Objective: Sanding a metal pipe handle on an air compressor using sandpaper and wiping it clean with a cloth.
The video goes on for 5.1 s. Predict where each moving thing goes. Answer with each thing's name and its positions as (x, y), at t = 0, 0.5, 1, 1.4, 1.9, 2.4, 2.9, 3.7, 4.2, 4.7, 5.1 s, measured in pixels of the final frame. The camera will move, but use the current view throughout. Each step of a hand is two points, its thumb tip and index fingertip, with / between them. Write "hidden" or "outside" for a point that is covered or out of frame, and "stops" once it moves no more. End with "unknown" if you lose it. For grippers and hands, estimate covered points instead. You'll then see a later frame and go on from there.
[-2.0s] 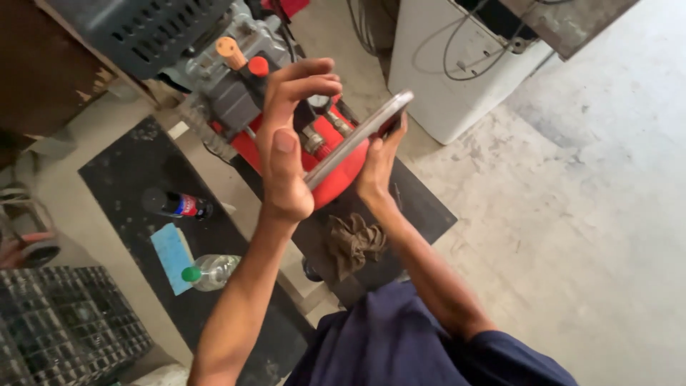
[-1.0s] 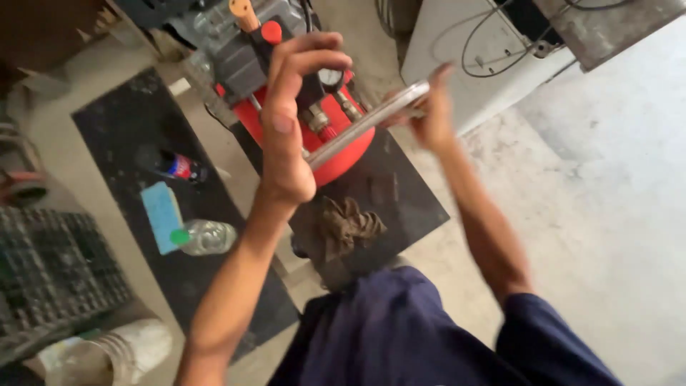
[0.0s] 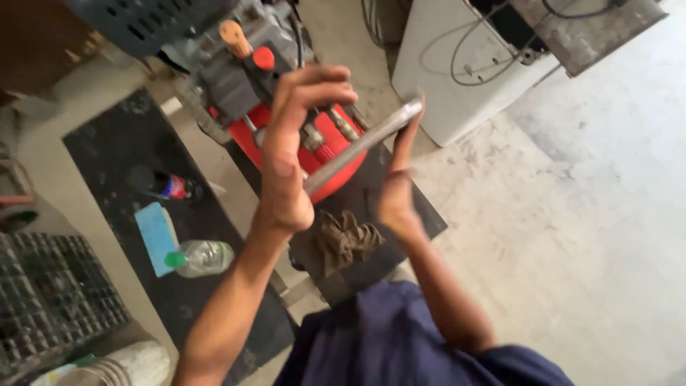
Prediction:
small folded grey-green and blue sandpaper: (414, 101) (420, 98) (397, 124) (406, 115) (405, 104) (399, 115) (398, 123) (393, 127) (391, 131) (397, 132) (394, 127)
left hand: (277, 160)/(355, 96) (291, 155)/(356, 106) (296, 154)/(359, 108) (301, 153)/(357, 109) (311, 146)/(363, 109) (321, 152)/(370, 115) (327, 145)/(374, 109) (319, 145)/(372, 111) (384, 159)/(376, 88) (411, 191)/(389, 101) (398, 186)/(380, 122)
right hand: (410, 164)/(416, 105) (408, 117)/(423, 109) (391, 128)/(403, 126) (398, 127)/(403, 124) (408, 123)/(412, 117) (401, 127)/(399, 127) (403, 127)/(401, 128) (398, 131)/(395, 130) (394, 134)/(394, 133) (402, 125)/(400, 127) (395, 129)/(400, 133)

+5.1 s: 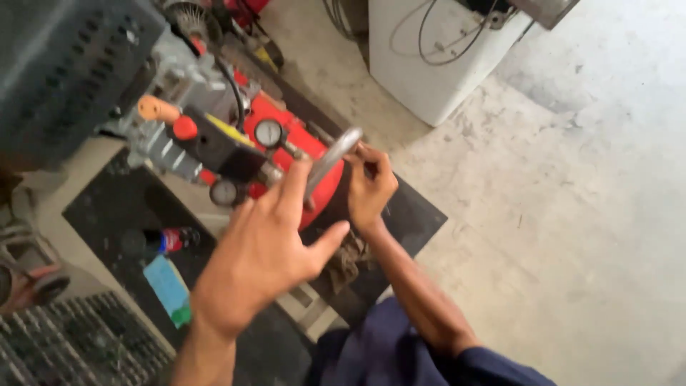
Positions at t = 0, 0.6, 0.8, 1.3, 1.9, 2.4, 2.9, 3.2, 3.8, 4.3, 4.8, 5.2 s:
small folded grey-green and blue sandpaper: (355, 150) (358, 150) (354, 146) (347, 162) (352, 159) (349, 148) (355, 159) (360, 160) (352, 139) (354, 149) (360, 152) (364, 154)
left hand: (351, 229)/(320, 166) (316, 228)/(311, 199) (310, 227)/(305, 203) (307, 228)/(309, 191) (307, 232)/(307, 198) (307, 227)/(302, 200) (308, 229)/(302, 204) (329, 217)/(302, 206) (324, 214)/(299, 192) (327, 219)/(306, 193) (326, 213)/(306, 188) (326, 214)/(314, 180)
right hand: (356, 152)/(362, 154) (355, 150)/(362, 158) (354, 153)/(357, 159) (349, 160)/(352, 167) (353, 159)/(356, 166) (353, 153)/(354, 154) (368, 156)/(351, 153) (392, 147)/(350, 161) (346, 156)/(354, 120) (352, 151)/(342, 139) (346, 153)/(344, 153) (346, 156)/(343, 148)

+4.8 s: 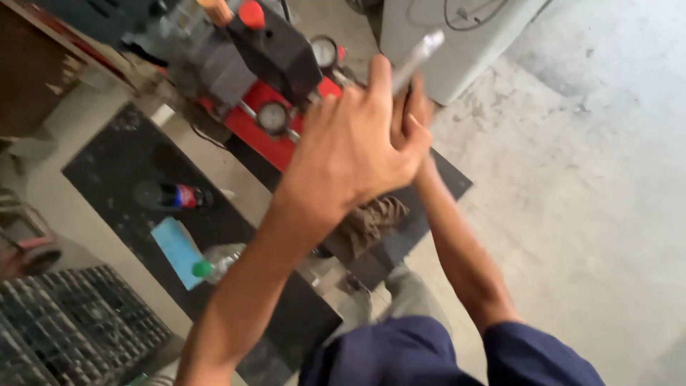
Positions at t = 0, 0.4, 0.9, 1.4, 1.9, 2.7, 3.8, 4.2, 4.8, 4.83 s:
small folded grey-green and blue sandpaper: (423, 83) (424, 89) (410, 162) (403, 202) (392, 215) (374, 237) stops
brown cloth rag: (372, 222) (372, 222) (372, 222) (372, 222) (357, 212) (425, 91) (406, 89) (503, 9) (427, 57) (427, 50)
left hand: (413, 120)/(389, 95) (410, 124)/(394, 90) (395, 155)/(346, 87) (336, 277)/(328, 262) (318, 285)/(315, 269) (304, 180)/(281, 182) (402, 81)/(388, 74) (390, 60)/(371, 68) outside/(357, 26) outside/(357, 26)
right hand: (407, 84)/(405, 85) (408, 88)/(403, 80) (433, 67)/(453, 61) (399, 213)/(420, 201) (370, 231)/(366, 202) (432, 102)/(443, 74) (419, 98)/(419, 60) (528, 8)/(488, 6) (442, 56)/(434, 60) (443, 52)/(433, 54)

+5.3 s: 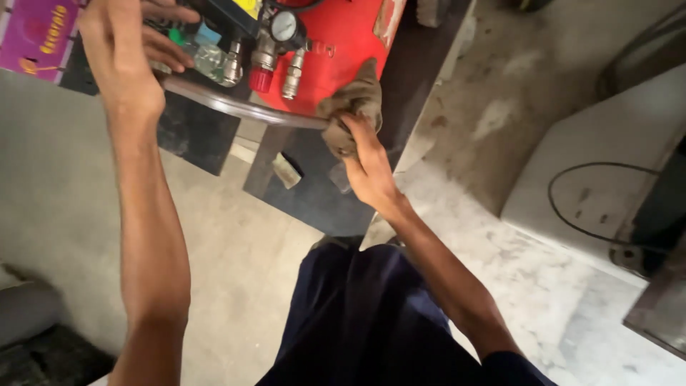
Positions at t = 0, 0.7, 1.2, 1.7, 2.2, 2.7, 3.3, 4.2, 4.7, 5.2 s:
small folded grey-green and blue sandpaper: (286, 170) (299, 176) (296, 162) (348, 167) (341, 103) (345, 117) (328, 92) (333, 89) (340, 114) (329, 89)
brown cloth rag: (354, 110) (384, 198) (302, 198) stops
left hand: outside (268, 157)/(251, 158) (268, 170)/(253, 167) (309, 190)/(320, 201) (310, 148)/(272, 135) (319, 147)/(283, 135) (317, 140)/(273, 135) (306, 143)/(280, 119) (315, 146)/(292, 127) (308, 145)/(275, 123)
right hand: (345, 147)/(337, 116) (393, 205)/(402, 207) (354, 178)/(358, 164) (341, 173)/(345, 178) (410, 102)/(411, 93) (436, 114)/(436, 109) (451, 127)/(446, 121) (464, 134)/(459, 128) (458, 151)/(458, 150) (463, 154)/(466, 148)

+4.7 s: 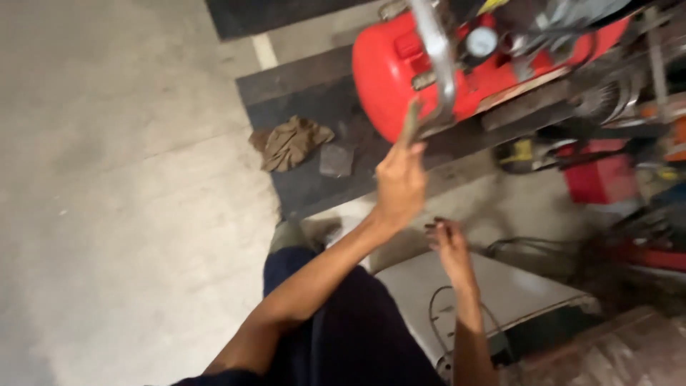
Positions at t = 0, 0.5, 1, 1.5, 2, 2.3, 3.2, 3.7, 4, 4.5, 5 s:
small folded grey-green and blue sandpaper: (412, 123) (432, 104) (416, 120) (428, 114) (415, 108) (433, 69) (402, 39) outside (408, 9) (420, 39) (430, 65)
left hand: (418, 143)/(413, 109) (432, 143)/(422, 98) (432, 147)/(419, 111) (416, 144)/(409, 112) (419, 136)/(418, 105) (421, 94)/(435, 112) outside/(372, 60) (403, 35)/outside (418, 37)/outside outside (442, 90)/(455, 39)
right hand: (438, 222)/(433, 220) (436, 227)/(435, 222) (433, 236)/(429, 233) (429, 238)/(430, 238) (423, 239)/(421, 238) (410, 235)/(412, 235) (420, 232)/(417, 244) (421, 260)/(418, 260) (421, 260)/(419, 260) (420, 257)/(420, 255) (412, 259)/(412, 257)

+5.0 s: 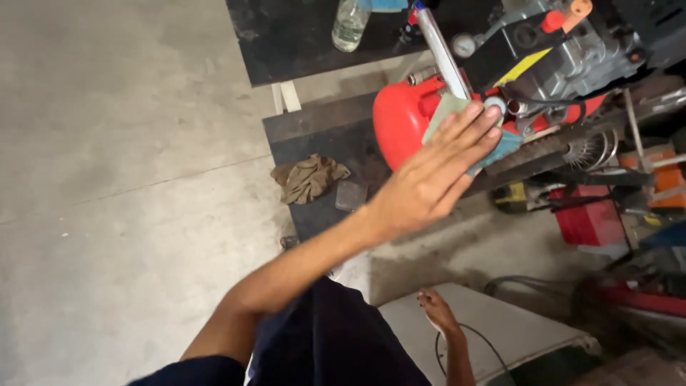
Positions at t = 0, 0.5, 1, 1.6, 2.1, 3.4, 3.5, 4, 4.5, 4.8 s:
small folded grey-green and blue sandpaper: (466, 131) (480, 75) (339, 121) (335, 109) stops
brown cloth rag: (309, 178) (309, 178) (309, 178) (318, 171) (329, 172) (350, 159) (360, 167) (336, 189) (358, 203) (383, 216)
left hand: (472, 148)/(487, 114) (453, 117)/(467, 85) (337, 105)/(335, 113) (322, 166)/(323, 156) (321, 145)/(328, 147) (369, 99)/(379, 105) (364, 84)/(372, 88) (351, 121)/(349, 134) (368, 124)/(372, 152) (385, 139)/(425, 126)
right hand: (423, 295)/(422, 292) (419, 304)/(417, 301) (394, 312)/(395, 302) (309, 175)/(327, 183) (352, 185)/(352, 175) (368, 237)/(369, 232) (375, 263)/(379, 257) (355, 261)/(354, 241) (346, 284)/(374, 275) (374, 291)/(394, 322)

